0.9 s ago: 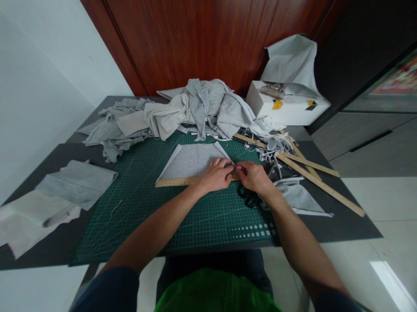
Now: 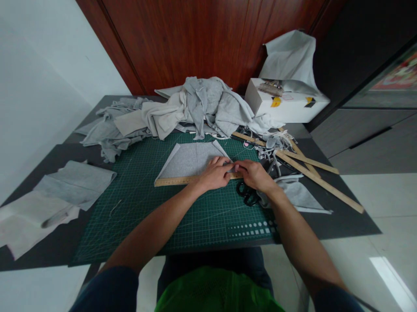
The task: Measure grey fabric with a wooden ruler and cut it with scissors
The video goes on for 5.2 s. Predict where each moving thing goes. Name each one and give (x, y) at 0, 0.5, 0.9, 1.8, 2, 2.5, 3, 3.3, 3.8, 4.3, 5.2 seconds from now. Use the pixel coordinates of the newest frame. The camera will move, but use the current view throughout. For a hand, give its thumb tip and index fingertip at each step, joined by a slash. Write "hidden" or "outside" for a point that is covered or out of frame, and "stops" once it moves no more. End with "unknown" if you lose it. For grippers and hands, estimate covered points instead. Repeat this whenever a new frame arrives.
pink tailor's chalk: (237, 167) (235, 166) (234, 165) (236, 167) (235, 165) (246, 159) (246, 162) stops
left hand: (228, 174)/(235, 168) (228, 173)/(235, 169) (228, 174)/(234, 169) (228, 174)/(234, 169) (228, 174)/(234, 169) (227, 174)/(236, 166) (226, 173)/(231, 159) (216, 169)/(224, 157) (202, 167)/(208, 162) (172, 170)/(178, 163) (158, 170)/(167, 159)
right hand: (239, 168)/(234, 171) (240, 168)/(235, 173) (240, 169)/(234, 172) (240, 170)/(234, 172) (240, 169)/(234, 172) (248, 161)/(242, 158) (240, 167)/(236, 168) (227, 177)/(224, 179) (227, 178)/(224, 182) (226, 178)/(224, 182) (224, 178)/(221, 179)

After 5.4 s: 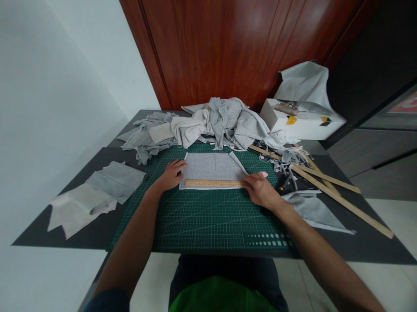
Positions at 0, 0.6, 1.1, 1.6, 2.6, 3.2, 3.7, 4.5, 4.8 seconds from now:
short wooden ruler: (220, 184) (220, 182) (212, 191) stops
right hand: (244, 185)/(241, 186) (231, 200)/(230, 188) (208, 205)/(208, 187) (211, 210)/(206, 188) (230, 190)/(219, 187) (215, 203)/(209, 196) (214, 203)/(208, 194) (212, 206)/(208, 189) (213, 206)/(208, 188)

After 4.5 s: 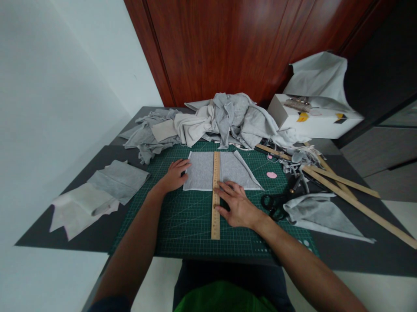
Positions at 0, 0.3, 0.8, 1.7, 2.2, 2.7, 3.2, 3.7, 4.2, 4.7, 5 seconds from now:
short wooden ruler: (216, 193) (216, 193) (217, 193) (222, 193) (232, 209) (235, 211) (233, 192) (231, 201) (235, 197) (230, 180) (229, 181)
flat grey fabric piece: (218, 171) (218, 171) (218, 171) (213, 172) (219, 192) (221, 195) (221, 191) (223, 199) (223, 196) stops
black-handled scissors: (280, 200) (280, 200) (280, 200) (290, 193) (304, 191) (297, 205) stops
left hand: (185, 175)/(192, 165) (185, 175)/(192, 165) (185, 174)/(192, 165) (209, 190)/(215, 177) (236, 213)/(229, 194) (226, 182)/(227, 188) (220, 175)/(225, 176) (228, 187)/(231, 187) (217, 169)/(223, 170) (214, 169)/(217, 175) (214, 174)/(218, 174)
right hand: (218, 208)/(213, 190) (218, 208)/(213, 189) (230, 189)/(225, 181) (259, 198)/(251, 191) (275, 198)/(266, 191) (247, 213)/(241, 213) (240, 199)/(228, 192) (237, 203)/(229, 199) (239, 198)/(232, 197) (233, 186)/(226, 178) (231, 188)/(224, 181)

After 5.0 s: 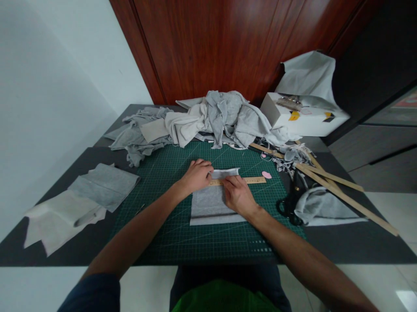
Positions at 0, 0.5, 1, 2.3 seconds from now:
short wooden ruler: (223, 182) (224, 174) stops
left hand: (208, 175)/(212, 175) (214, 191)/(213, 184) (213, 191)/(211, 178) (214, 186)/(211, 172)
right hand: (226, 190)/(219, 182) (222, 188)/(221, 174) stops

